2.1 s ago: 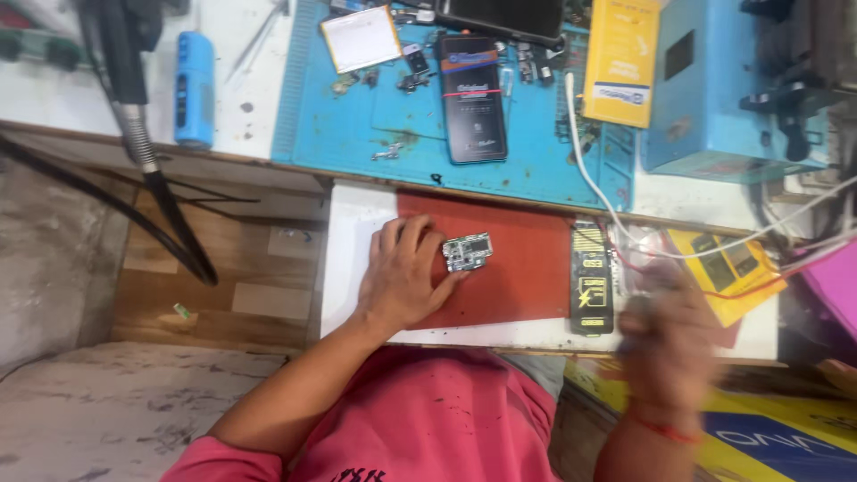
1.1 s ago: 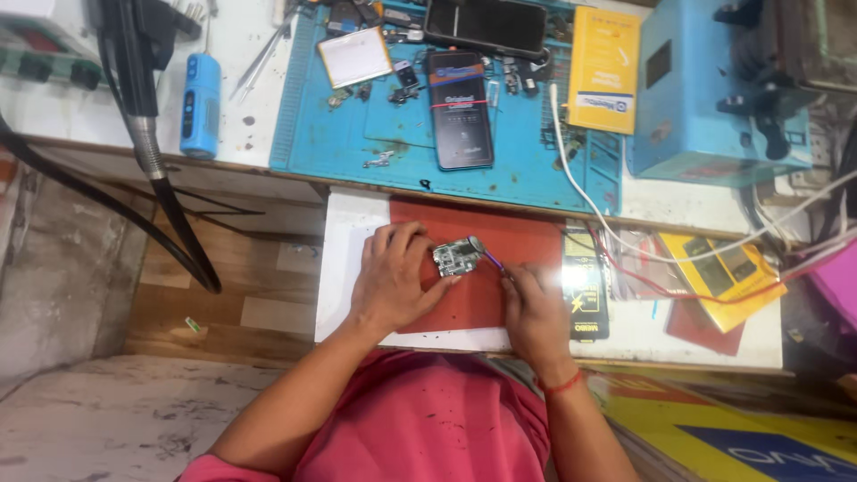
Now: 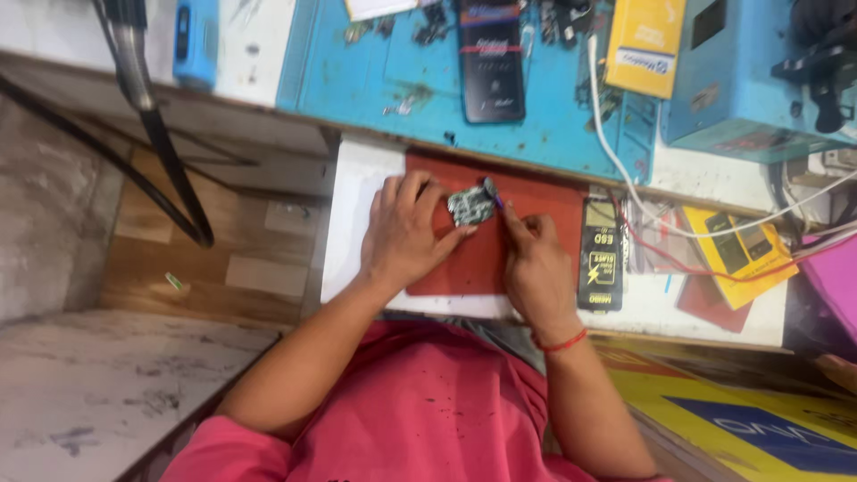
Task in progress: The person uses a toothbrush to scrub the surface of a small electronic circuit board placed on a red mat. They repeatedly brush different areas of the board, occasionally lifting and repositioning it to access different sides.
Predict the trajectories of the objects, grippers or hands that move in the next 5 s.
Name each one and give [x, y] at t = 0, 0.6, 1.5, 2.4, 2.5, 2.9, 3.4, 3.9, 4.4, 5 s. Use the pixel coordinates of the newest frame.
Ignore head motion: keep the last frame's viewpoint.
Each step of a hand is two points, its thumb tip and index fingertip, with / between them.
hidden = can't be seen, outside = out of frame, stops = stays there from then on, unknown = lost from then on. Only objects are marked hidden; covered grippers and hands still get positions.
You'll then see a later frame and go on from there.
purple toothbrush: [498, 201] [499, 196] [487, 230] [468, 209] [461, 210] [477, 217] [478, 219] [504, 201] [519, 193] [538, 196]
right hand: [518, 247]/[501, 207] [515, 244]/[498, 205] [520, 257]/[496, 217] [503, 261]/[475, 216] [497, 250]/[470, 208] [505, 252]/[487, 206] [514, 255]/[492, 212] [521, 247]/[506, 206] [528, 233]/[524, 195] [538, 232]/[539, 200]

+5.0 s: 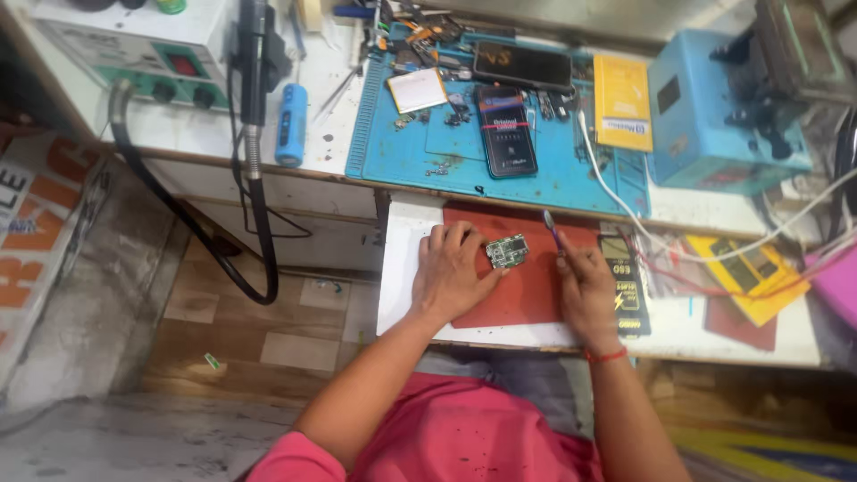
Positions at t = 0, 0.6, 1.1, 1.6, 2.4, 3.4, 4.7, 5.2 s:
small green circuit board: [506, 252] [498, 255] [499, 249] [502, 247] [498, 257] [491, 253] [487, 263] [489, 250]
purple toothbrush: [557, 237] [519, 250] [515, 244] [496, 241] [514, 255] [506, 256] [503, 253] [497, 268]
left hand: [502, 278]/[481, 245] [498, 278]/[478, 250] [497, 275]/[478, 236] [491, 276]/[481, 236] [492, 281]/[479, 250] [493, 275]/[472, 248] [486, 289]/[463, 253] [489, 285]/[464, 245]
right hand: [561, 267]/[558, 240] [540, 292]/[524, 258] [537, 291]/[513, 260] [532, 289]/[506, 254] [543, 295]/[513, 266] [544, 290]/[511, 260] [533, 293]/[507, 264] [534, 289]/[502, 266]

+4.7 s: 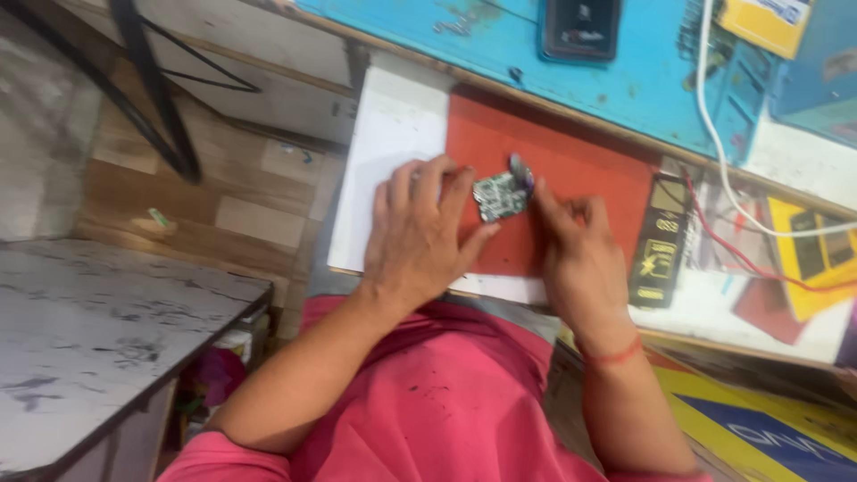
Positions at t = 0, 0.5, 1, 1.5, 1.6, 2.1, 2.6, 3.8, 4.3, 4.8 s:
small green circuit board: [501, 197] [509, 177] [503, 186] [497, 179] [495, 186] [496, 186] [496, 183] [509, 176] [492, 183] [497, 183]
purple toothbrush: [528, 179] [513, 204] [498, 204] [491, 198] [523, 167] [530, 164] [531, 183] [498, 198] [484, 202] [476, 197]
left hand: [488, 233]/[467, 172] [494, 230]/[473, 160] [489, 218]/[472, 146] [484, 219]/[473, 151] [483, 219]/[474, 153] [483, 221]/[477, 145] [488, 215]/[483, 147] [490, 212]/[491, 142] [480, 217]/[466, 142] [485, 213]/[466, 141]
right hand: [553, 248]/[528, 198] [557, 246]/[522, 205] [544, 243]/[509, 193] [548, 242]/[510, 198] [550, 237]/[513, 192] [558, 228]/[523, 182] [574, 248]/[543, 189] [574, 219]/[520, 183] [559, 223]/[511, 185] [553, 223]/[506, 183]

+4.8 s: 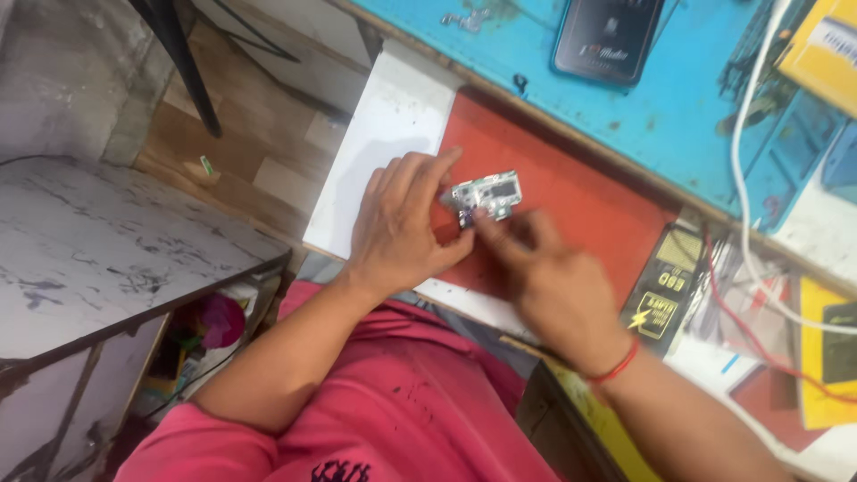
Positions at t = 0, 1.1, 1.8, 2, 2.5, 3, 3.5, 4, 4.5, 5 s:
purple toothbrush: [467, 210] [489, 208] [487, 195] [495, 176] [513, 180] [496, 194] [509, 191] [492, 206] [508, 202] [489, 219]
left hand: [471, 227]/[459, 149] [473, 225]/[465, 164] [472, 223]/[463, 153] [472, 223]/[464, 162] [474, 225]/[467, 165] [472, 227]/[454, 179] [470, 228]/[446, 186] [470, 223]/[453, 178] stops
right hand: [543, 253]/[499, 202] [539, 241]/[504, 197] [538, 244]/[503, 193] [536, 239]/[501, 189] [547, 231]/[514, 189] [552, 243]/[514, 195] [551, 244]/[520, 192] [540, 245]/[508, 194] [555, 248]/[523, 195] [557, 252]/[513, 200]

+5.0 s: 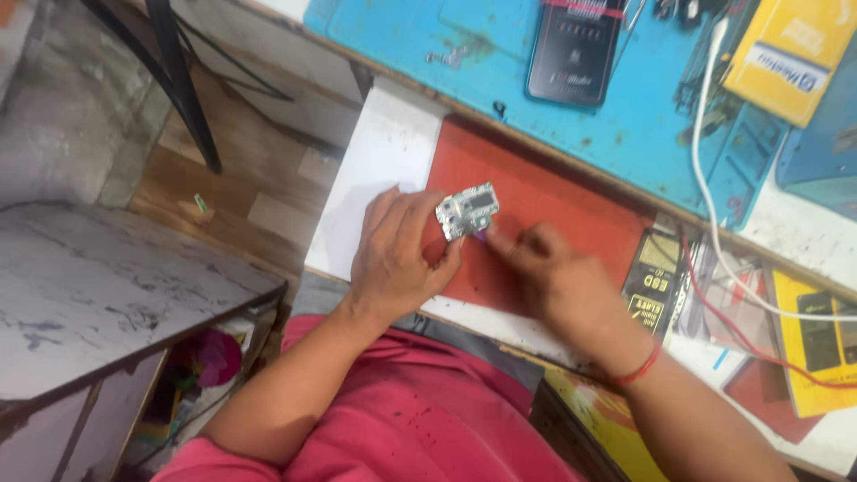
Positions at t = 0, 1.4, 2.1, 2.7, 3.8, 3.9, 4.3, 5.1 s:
purple toothbrush: [481, 234] [480, 217] [467, 227] [510, 192] [491, 190] [469, 214] [466, 220] [486, 204]
left hand: [458, 237]/[444, 193] [443, 229]/[447, 169] [451, 238]/[452, 178] [466, 235]/[448, 180] [461, 238]/[439, 179] stops
right hand: [548, 262]/[502, 214] [526, 255]/[491, 213] [521, 261]/[483, 224] [550, 232]/[518, 193] [530, 243]/[496, 195] [522, 255]/[483, 207] [529, 259]/[485, 209] [534, 259]/[497, 207]

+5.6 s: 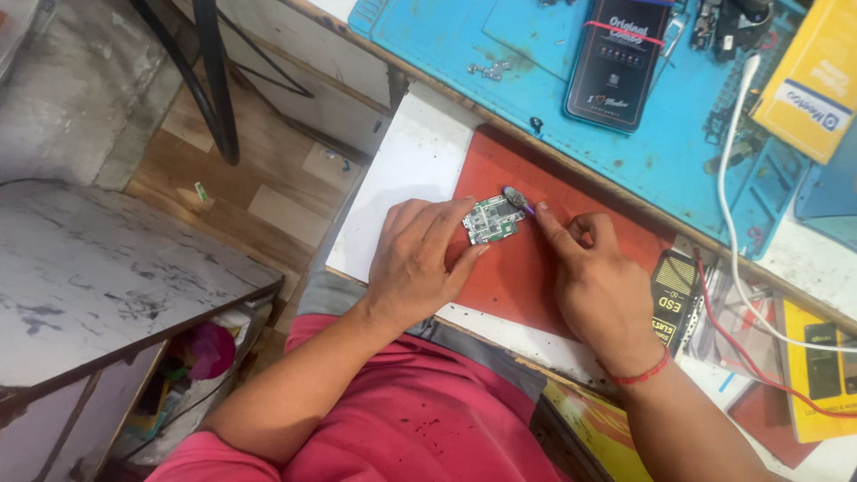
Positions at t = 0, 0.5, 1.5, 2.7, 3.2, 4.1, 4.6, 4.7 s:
purple toothbrush: [529, 209] [521, 209] [469, 236] [479, 236] [477, 239] [526, 207] [527, 210] [487, 241]
right hand: [560, 263]/[531, 215] [556, 270]/[524, 217] [528, 265]/[491, 221] [530, 265]/[493, 225] [537, 266]/[500, 225] [557, 273]/[533, 222] [554, 262]/[522, 224] [544, 268]/[505, 226]

